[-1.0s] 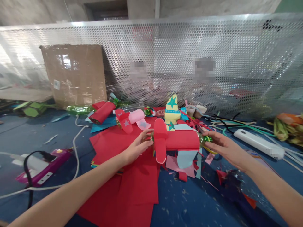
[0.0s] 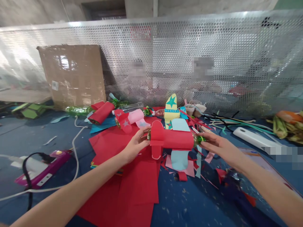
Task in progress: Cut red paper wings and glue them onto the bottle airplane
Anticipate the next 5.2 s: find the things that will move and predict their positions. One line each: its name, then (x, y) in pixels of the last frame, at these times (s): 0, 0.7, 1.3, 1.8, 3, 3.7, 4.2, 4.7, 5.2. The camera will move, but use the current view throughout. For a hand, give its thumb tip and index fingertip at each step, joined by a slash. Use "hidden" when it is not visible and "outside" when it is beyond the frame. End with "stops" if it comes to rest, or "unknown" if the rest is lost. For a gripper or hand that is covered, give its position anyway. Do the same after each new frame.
red paper-covered bottle airplane with light blue wings: (173, 139) (175, 139) (158, 122) (160, 129) stops
small red paper sheet: (145, 185) (145, 185) (145, 185) (145, 185) (145, 187) (173, 181) (191, 167) (194, 184) (192, 186)
left hand: (151, 140)/(152, 127) (154, 140)/(154, 132) (141, 127)/(139, 125) (144, 130)/(141, 124) (150, 176)/(163, 167) (174, 155)/(175, 155) (179, 161)/(173, 161) (186, 171)/(188, 173) (184, 166)/(184, 164)
right hand: (199, 142)/(195, 135) (202, 138)/(199, 133) (210, 131)/(209, 131) (212, 130)/(210, 131) unknown

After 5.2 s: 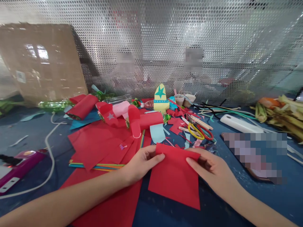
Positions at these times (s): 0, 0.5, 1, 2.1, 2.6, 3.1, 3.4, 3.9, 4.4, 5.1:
small red paper sheet: (176, 175) (177, 172) (179, 173) (179, 172) (180, 178) (179, 179) (180, 180) (180, 181) (180, 187) (178, 175)
left hand: (168, 155)/(170, 153) (161, 147)/(169, 151) (169, 159)/(170, 153) (170, 159)/(169, 155) (172, 169)/(171, 161) (172, 171)/(171, 164) (172, 171)/(172, 164) (173, 166)/(171, 168) (176, 179)/(177, 177) (172, 162)/(174, 172)
right hand: (188, 158)/(181, 154) (195, 159)/(181, 157) (193, 161)/(180, 153) (190, 156)/(185, 151) (184, 163)/(181, 164) (183, 163)/(180, 168) (184, 164)/(182, 171) (184, 163)/(182, 170) (182, 171)/(180, 178) (187, 160)/(187, 167)

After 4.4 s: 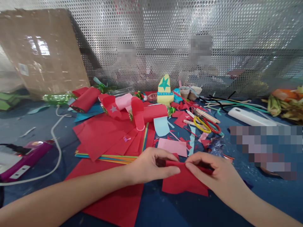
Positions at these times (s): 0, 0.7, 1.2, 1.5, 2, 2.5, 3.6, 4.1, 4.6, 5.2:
small red paper sheet: (185, 178) (183, 167) (185, 167) (185, 171) (183, 180) (183, 166) (182, 166) (181, 168) (184, 174) (187, 178)
left hand: (181, 171)/(182, 169) (177, 154)/(179, 164) (175, 151)/(176, 159) (178, 161)/(178, 159) (179, 167)/(182, 169) (176, 153)/(179, 158) (177, 159)/(175, 146) (176, 155)/(174, 150) (175, 157)/(174, 162) (179, 161)/(173, 162)
right hand: (187, 163)/(185, 170) (192, 153)/(192, 159) (192, 152)/(190, 155) (189, 159)/(188, 166) (186, 163)/(185, 169) (194, 152)/(192, 157) (196, 148)/(196, 155) (191, 152)/(195, 159) (189, 155)/(188, 160) (192, 153)/(192, 164)

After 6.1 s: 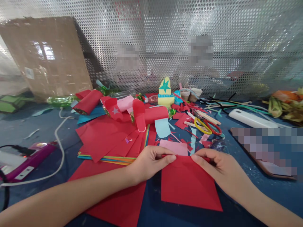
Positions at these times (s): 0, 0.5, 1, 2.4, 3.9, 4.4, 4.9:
small red paper sheet: (189, 182) (188, 203) (182, 179) (191, 211) (182, 168) (179, 157) (181, 169)
left hand: (177, 157)/(178, 165) (180, 174)/(185, 183) (173, 157)/(177, 164) (183, 182)/(184, 191) (171, 145)/(170, 144) (174, 147)/(174, 148) (179, 156)/(180, 156)
right hand: (192, 154)/(191, 164) (186, 173)/(183, 174) (194, 158)/(194, 162) (192, 180)/(189, 186) (195, 155)/(194, 163) (193, 155)/(206, 168) (189, 143)/(186, 145)

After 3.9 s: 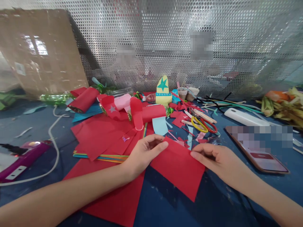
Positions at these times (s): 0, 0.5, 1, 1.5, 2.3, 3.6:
small red paper sheet: (178, 166) (176, 155) (178, 166) (170, 193) (168, 165) (176, 145)
left hand: (168, 143)/(167, 142) (171, 145)/(171, 146) (175, 154)/(176, 154) (179, 165)/(173, 168) (162, 130)/(157, 135) (171, 131)/(176, 121)
right hand: (191, 153)/(190, 160) (189, 152)/(201, 165) (186, 141)/(183, 143) (175, 169)/(183, 174) (183, 149)/(192, 160) unknown

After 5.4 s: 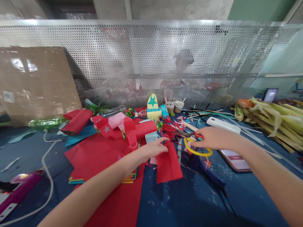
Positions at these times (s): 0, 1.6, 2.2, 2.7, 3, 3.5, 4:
small red paper sheet: (168, 163) (169, 162) (176, 154) (185, 154) (182, 156) (180, 142) (178, 141)
scissors with yellow and red handles: (190, 140) (179, 108) (190, 126) (187, 132) (186, 135) (196, 127) (196, 126)
left hand: (167, 151)/(172, 142) (167, 151)/(172, 143) (175, 141)/(172, 128) (178, 147)/(175, 130) (175, 146)/(172, 126) (167, 130)/(169, 134) (174, 139)/(172, 137)
right hand: (190, 144)/(199, 144) (169, 111)/(169, 110) (177, 127)/(179, 134) unknown

